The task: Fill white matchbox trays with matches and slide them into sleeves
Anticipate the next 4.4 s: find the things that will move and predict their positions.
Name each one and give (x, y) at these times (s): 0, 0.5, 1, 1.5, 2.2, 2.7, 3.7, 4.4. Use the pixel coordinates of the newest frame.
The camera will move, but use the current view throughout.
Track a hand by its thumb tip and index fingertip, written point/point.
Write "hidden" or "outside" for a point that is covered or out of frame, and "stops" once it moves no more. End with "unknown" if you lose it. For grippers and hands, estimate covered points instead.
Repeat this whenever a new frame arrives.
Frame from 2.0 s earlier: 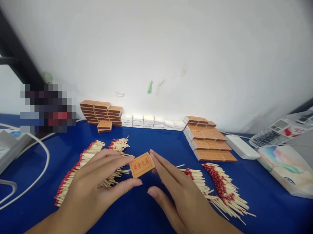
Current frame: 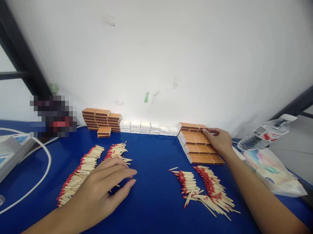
orange matchbox sleeve: (104, 131) (104, 131) (104, 131) (104, 131) (104, 131) (106, 128) (145, 164) (141, 163)
white matchbox tray: hidden hidden hidden hidden hidden (214, 130) (159, 165) (156, 193)
left hand: (130, 177)/(137, 175) (126, 166)/(132, 164) (125, 168)/(131, 166) (125, 168)/(130, 167) (106, 134)/(101, 131) (111, 128)/(108, 129) (142, 169)/(147, 158) (152, 207)/(153, 190)
right hand: (203, 130)/(206, 132) (201, 128)/(207, 129) (197, 129)/(206, 127) (198, 129)/(204, 129) (205, 128)/(213, 125) (207, 126)/(207, 126) (164, 170)/(165, 172) (198, 205)/(187, 175)

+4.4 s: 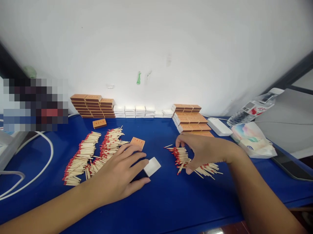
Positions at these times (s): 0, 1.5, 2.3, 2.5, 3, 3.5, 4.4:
white matchbox tray: (152, 166) (150, 170) (150, 171) (150, 171) (149, 170) (147, 163) (148, 163)
red-tipped matches: hidden (170, 164) (170, 157) (170, 156) (168, 157) (148, 164) (149, 168)
left hand: (149, 177)/(150, 164) (147, 178)/(145, 173) (147, 178)/(148, 171) (147, 178)/(148, 170) (147, 176)/(150, 165) (145, 166)/(148, 153) (145, 167)/(148, 155)
right hand: (188, 172)/(180, 150) (171, 166)/(174, 164) (170, 156)/(175, 154) (169, 155)/(175, 154) (168, 157)/(174, 159) (149, 164)/(155, 166) (166, 151)/(171, 152)

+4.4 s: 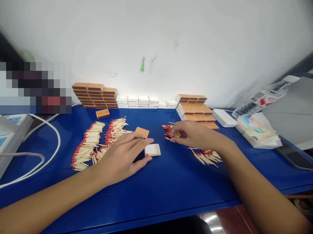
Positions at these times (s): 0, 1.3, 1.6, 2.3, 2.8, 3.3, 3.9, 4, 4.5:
red-tipped matches: (169, 138) (168, 141) (165, 142) (153, 148) (152, 152) stops
right hand: (170, 140)/(174, 141) (169, 141)/(174, 144) (167, 141)/(171, 145) (156, 148)/(157, 149) (174, 138)/(176, 141) (180, 142)/(182, 145) (183, 139)/(179, 141) stops

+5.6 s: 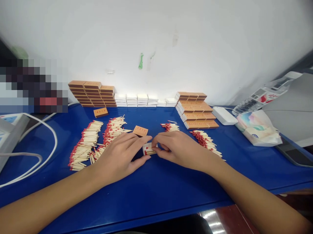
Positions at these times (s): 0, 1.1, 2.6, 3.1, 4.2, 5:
red-tipped matches: hidden (175, 136) (156, 147) (152, 150) hidden hidden
right hand: (157, 149)/(156, 151) (181, 135)/(178, 138) (160, 146)/(162, 149) (172, 132)/(173, 136) (176, 138)/(178, 140) (177, 139)/(180, 139)

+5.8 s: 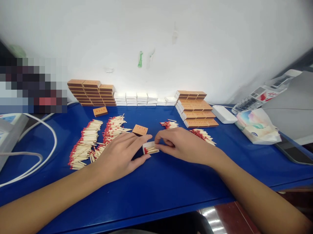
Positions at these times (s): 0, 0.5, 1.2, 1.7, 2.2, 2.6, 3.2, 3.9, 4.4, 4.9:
red-tipped matches: hidden hidden hidden (172, 136) (175, 134) (175, 133) (175, 136) (154, 143) (151, 147) hidden
right hand: (158, 146)/(159, 147) (160, 148)/(167, 149) (176, 133)/(174, 136) (178, 135)/(177, 138) (183, 134)/(182, 136) (179, 132)/(179, 135) (177, 135)/(179, 138) (161, 141)/(162, 143) (165, 138)/(166, 141) (167, 139)/(170, 142)

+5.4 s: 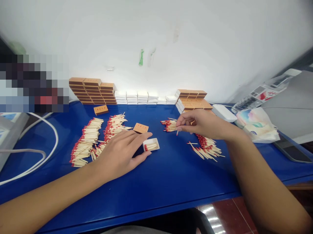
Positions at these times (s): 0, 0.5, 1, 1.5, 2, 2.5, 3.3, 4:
red-tipped matches: (178, 131) (175, 133) (173, 133) (173, 135) (173, 135) (175, 136) (173, 136) (153, 146)
right hand: (175, 129)/(177, 130) (175, 133)/(178, 133) (175, 133)/(177, 134) (176, 135)/(179, 136) (175, 135)/(179, 135) (178, 137)/(181, 136) (175, 137)/(178, 138) (159, 139)/(160, 142)

